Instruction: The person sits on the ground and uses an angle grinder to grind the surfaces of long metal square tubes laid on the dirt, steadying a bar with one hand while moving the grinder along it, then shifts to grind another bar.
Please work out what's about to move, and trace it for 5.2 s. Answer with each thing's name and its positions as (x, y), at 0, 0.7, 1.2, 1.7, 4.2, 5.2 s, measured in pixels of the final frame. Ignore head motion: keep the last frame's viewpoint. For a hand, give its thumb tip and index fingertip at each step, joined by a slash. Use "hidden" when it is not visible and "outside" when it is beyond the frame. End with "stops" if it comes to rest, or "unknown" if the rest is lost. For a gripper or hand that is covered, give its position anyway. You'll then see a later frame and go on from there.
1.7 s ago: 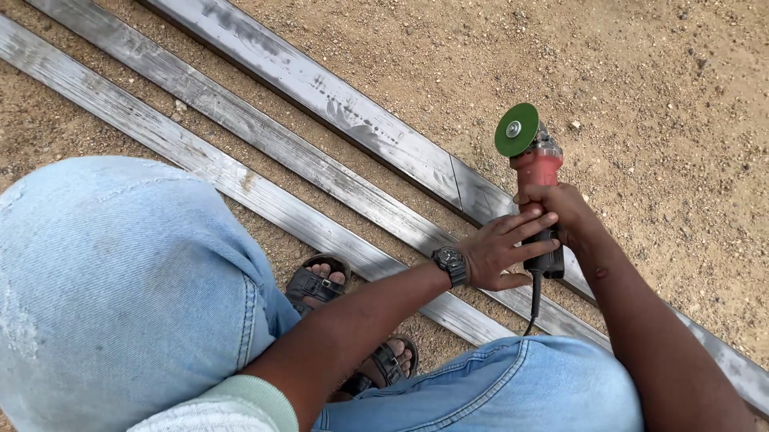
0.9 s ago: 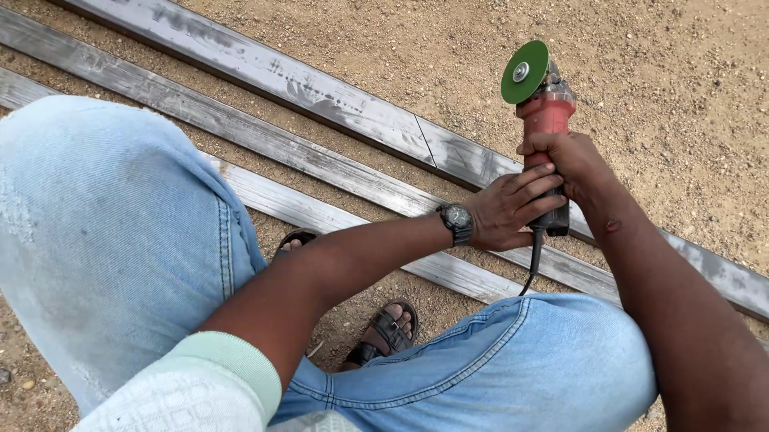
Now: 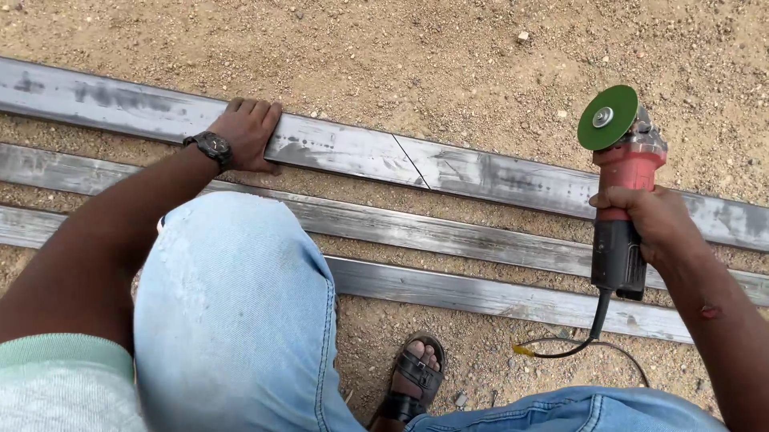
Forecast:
red angle grinder with green disc: (624, 184) (605, 179) (567, 162) (572, 177) (570, 196) (546, 217)
long steel tube with diagonal cut: (390, 158) (394, 165) (400, 164) (405, 164) (408, 159) (413, 143)
right hand: (599, 200)/(609, 196) (582, 197)/(587, 195) (543, 186)/(547, 182) (550, 198)/(556, 196) (546, 218)/(552, 207) (525, 236)/(541, 224)

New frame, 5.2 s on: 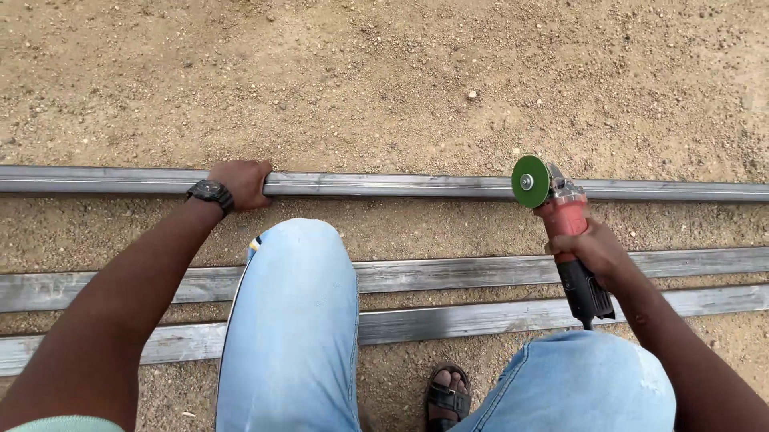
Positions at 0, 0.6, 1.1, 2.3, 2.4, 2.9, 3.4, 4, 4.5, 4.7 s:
red angle grinder with green disc: (566, 228) (515, 224) (475, 208) (472, 211) (472, 211) (473, 208) (472, 205) (471, 206) stops
long steel tube with diagonal cut: (433, 186) (408, 182) (396, 180) (394, 178) stops
left hand: (272, 204)/(263, 177) (265, 195)/(258, 172) (270, 178)/(260, 172) stops
right hand: (553, 248)/(562, 234) (504, 238)/(508, 228) (466, 224)/(470, 211) (463, 231)/(471, 218) (462, 230)/(470, 216) (463, 225)/(470, 214) (464, 222)/(470, 214) (462, 226)/(468, 217) (460, 228)/(466, 220) (460, 231)/(465, 224)

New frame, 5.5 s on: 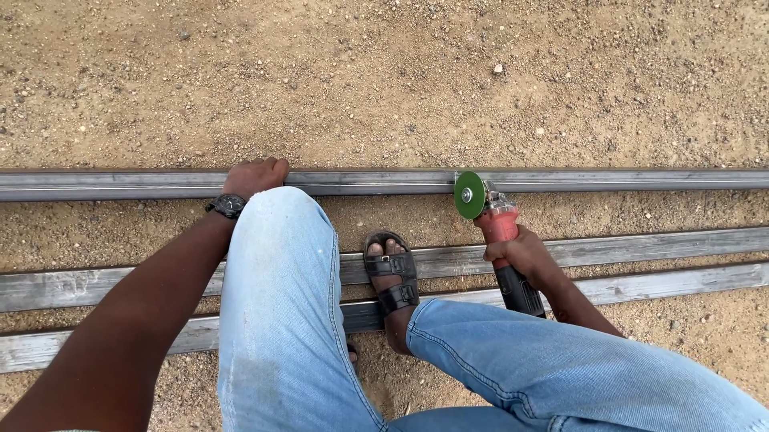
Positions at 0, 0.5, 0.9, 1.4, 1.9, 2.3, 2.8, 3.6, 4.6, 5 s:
red angle grinder with green disc: (500, 234) (500, 234) (500, 233) (500, 230) (500, 226) (502, 221) (500, 220) (504, 224) (504, 226) (517, 230)
right hand: (488, 257)/(495, 244) (488, 257)/(496, 242) (489, 256)/(496, 243) (489, 253)/(496, 242) (488, 250)/(496, 238) (491, 244)/(497, 232) (490, 245)/(498, 233) (496, 248)/(502, 234) (497, 252)/(503, 239) (503, 251)/(509, 235)

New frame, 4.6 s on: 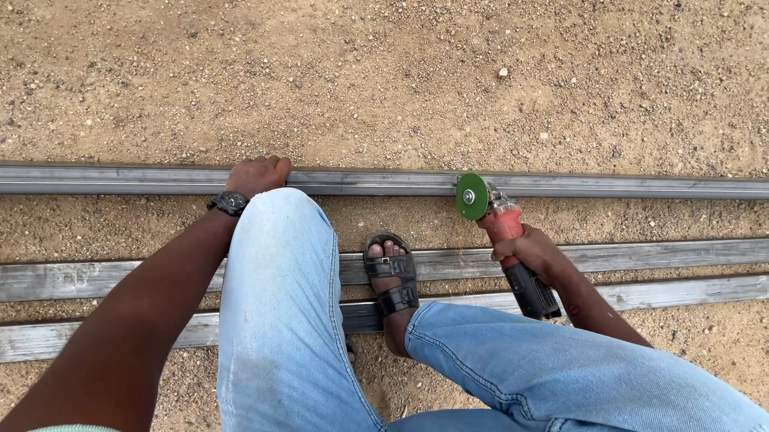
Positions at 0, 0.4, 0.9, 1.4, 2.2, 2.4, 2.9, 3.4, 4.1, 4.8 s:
red angle grinder with green disc: (505, 233) (518, 237) (528, 245) (529, 235) (526, 243) (533, 242) (540, 243) (554, 262) (562, 275) (579, 302)
long steel tube with diagonal cut: (415, 184) (419, 182) (418, 189) (407, 212) (416, 213) (413, 211) (412, 215) (411, 218) (411, 203) (434, 211)
left hand: (287, 181)/(278, 172) (288, 179)/(281, 172) (288, 195)/(288, 180) (274, 220)/(291, 203) (270, 204)/(266, 192) (272, 209)/(269, 187) (273, 213)/(266, 190) (276, 203)/(265, 188) (293, 195)/(263, 187) (280, 225)/(267, 185)
right hand: (497, 258)/(503, 245) (503, 257)/(510, 241) (513, 264)/(521, 248) (516, 250)/(523, 237) (508, 258)/(518, 241) (516, 258)/(525, 245) (519, 255)/(530, 243) (534, 271)/(544, 256) (540, 284)/(549, 276) (555, 304)/(569, 298)

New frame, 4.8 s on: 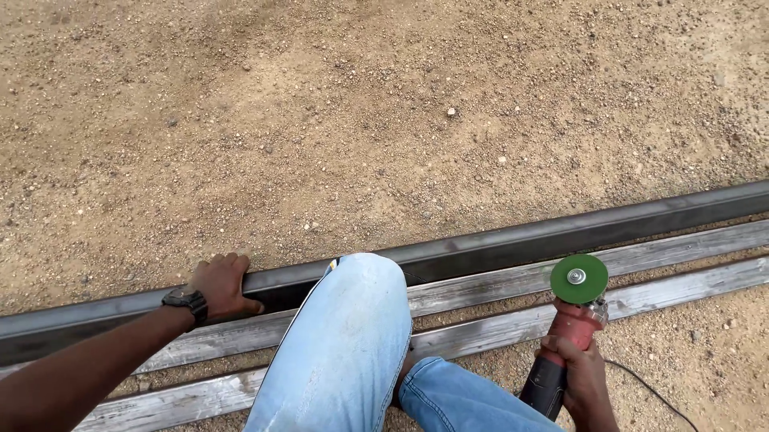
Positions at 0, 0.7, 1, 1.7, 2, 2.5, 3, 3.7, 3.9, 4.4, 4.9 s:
red angle grinder with green disc: (570, 334) (680, 431) outside (492, 393) (449, 378) (386, 376) (373, 366) (381, 360) (381, 357) stops
long steel tube with diagonal cut: (415, 264) (382, 254) (381, 260) (366, 304) (335, 293) (293, 319) (294, 322) (284, 323) (282, 323) (284, 322) (277, 325)
left hand: (262, 309)/(243, 269) (247, 295)/(238, 267) (248, 300)/(235, 267) (116, 388)/(126, 339) outside outside outside outside outside outside outside

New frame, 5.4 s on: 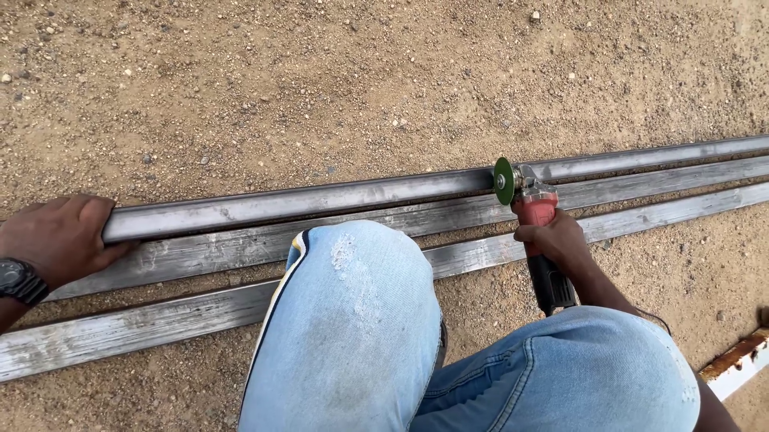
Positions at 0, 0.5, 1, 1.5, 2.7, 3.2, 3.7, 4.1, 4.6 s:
left hand: (136, 248)/(94, 222) (137, 248)/(100, 219) (141, 247)/(102, 221) (139, 249)/(102, 221) (143, 246)/(104, 219) (146, 243)/(108, 217) (147, 239)/(112, 210) stops

